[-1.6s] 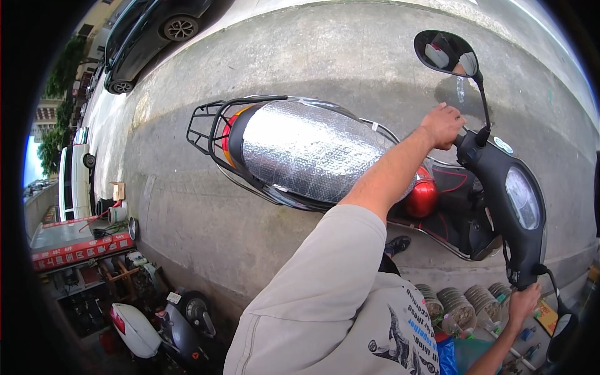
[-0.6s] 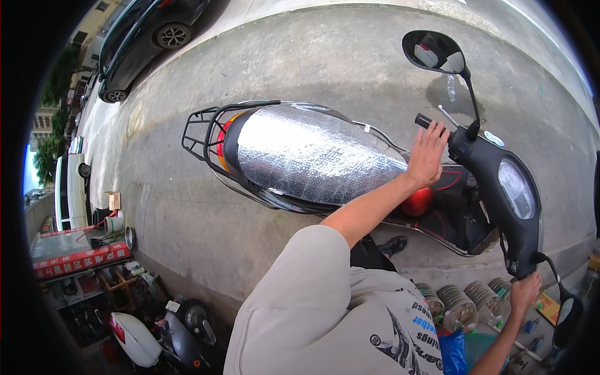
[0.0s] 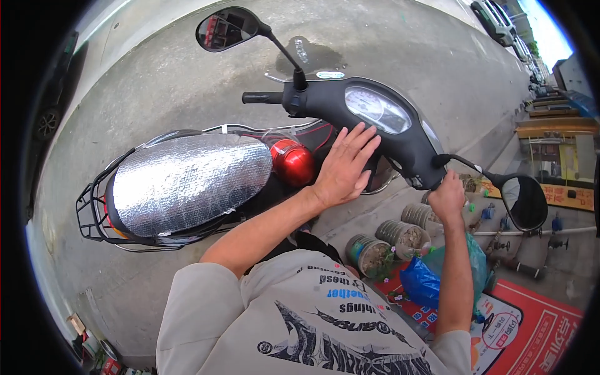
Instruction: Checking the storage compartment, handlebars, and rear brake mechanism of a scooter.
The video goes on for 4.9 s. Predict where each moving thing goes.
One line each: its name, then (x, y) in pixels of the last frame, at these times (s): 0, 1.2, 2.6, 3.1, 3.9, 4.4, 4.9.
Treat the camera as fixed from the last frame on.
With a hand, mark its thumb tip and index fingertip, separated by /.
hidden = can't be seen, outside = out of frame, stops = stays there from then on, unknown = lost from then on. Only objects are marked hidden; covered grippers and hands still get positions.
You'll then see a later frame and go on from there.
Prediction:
black scooter handlebar with speedometer: (373, 116) (374, 121) (380, 121) (384, 123) (370, 121) stops
left hand: (364, 174)/(379, 140) (410, 195)/(434, 155) (414, 194)/(437, 156) (418, 194)/(440, 159) (349, 174)/(344, 161) (348, 170)/(345, 167) (350, 167)/(344, 169)
right hand: (438, 189)/(447, 172) (440, 191)/(450, 173) (446, 190)/(456, 171) (450, 194)/(457, 176) (436, 193)/(447, 166) stops

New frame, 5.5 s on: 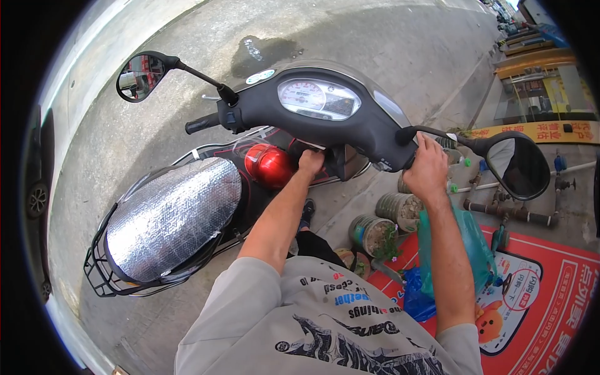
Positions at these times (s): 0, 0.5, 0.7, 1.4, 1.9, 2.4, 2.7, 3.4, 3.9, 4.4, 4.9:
left hand: (323, 147)/(323, 161) (300, 155)/(295, 151) (247, 154)/(236, 140) (227, 115)/(228, 92) (227, 116)/(224, 103) (225, 116)/(223, 102) (225, 116)/(223, 104) (225, 115)/(222, 104) (224, 115)/(222, 105) (226, 116)/(226, 95) (225, 116)/(223, 102)
right hand: (414, 164)/(418, 130) (413, 165)/(420, 130) (399, 174)/(416, 139) (393, 156)/(429, 139) (397, 156)/(431, 139) stops

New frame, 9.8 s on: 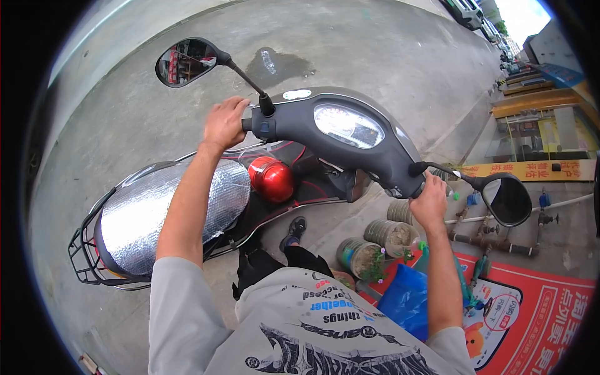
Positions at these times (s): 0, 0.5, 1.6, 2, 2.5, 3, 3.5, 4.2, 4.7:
left hand: (239, 123)/(248, 101) (240, 124)/(245, 108) (251, 125)/(251, 110) (252, 124)/(252, 109) (252, 124)/(252, 109) (244, 123)/(242, 98) (303, 179)/(298, 167) (323, 183)/(318, 177) (327, 173)/(313, 177)
right hand: (416, 196)/(428, 171) (417, 197)/(430, 169) (417, 192)/(434, 173) (419, 191)/(436, 172) (414, 190)/(435, 172) (405, 192)/(431, 173) (394, 197)/(427, 175) (390, 197)/(426, 174) (387, 197)/(424, 175)

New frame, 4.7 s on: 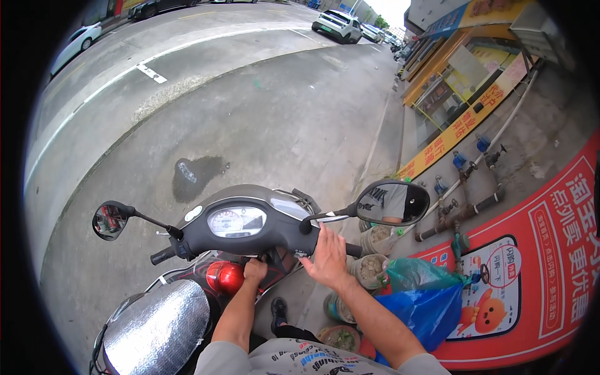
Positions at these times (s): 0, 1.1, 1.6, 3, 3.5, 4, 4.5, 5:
left hand: (262, 256)/(255, 264) (208, 281)/(198, 276) (173, 261)/(162, 236) (176, 249)/(173, 236) (176, 249)/(172, 235) (175, 247)/(166, 228) (215, 351)/(202, 342) outside
right hand: (303, 258)/(321, 223) (301, 259)/(321, 223) (304, 255)/(323, 220) (313, 248)/(331, 217) (313, 249)/(330, 216) (320, 242)/(336, 212) (271, 295)/(261, 282) (208, 367)/(196, 365)

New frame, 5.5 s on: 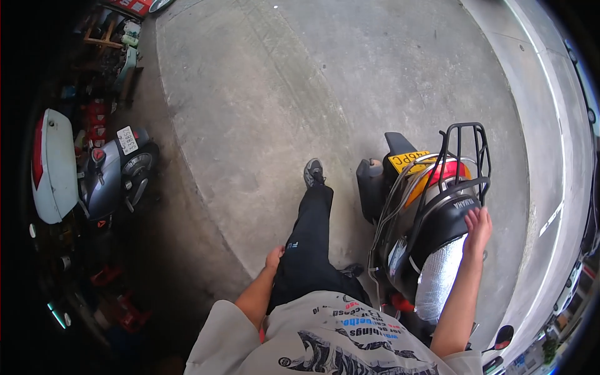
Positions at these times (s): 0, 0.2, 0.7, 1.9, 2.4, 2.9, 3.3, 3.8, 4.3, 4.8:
left hand: (284, 253)/(284, 252) (275, 249)/(275, 249) (247, 179)/(249, 177) (393, 17)/(391, 20) (427, 23)/(425, 25) (489, 87)/(486, 89) (502, 159)/(499, 164) (489, 212)/(485, 219) (466, 184)/(464, 188) (478, 213)/(473, 221)
right hand: (482, 207)/(478, 205) (473, 176)/(467, 184) (460, 187)/(462, 196) (448, 224)/(426, 222) (454, 206)/(439, 210) (466, 182)/(460, 186) (474, 181)/(467, 182) (468, 198)/(463, 193) (462, 136)/(465, 135) (408, 162)/(409, 163)

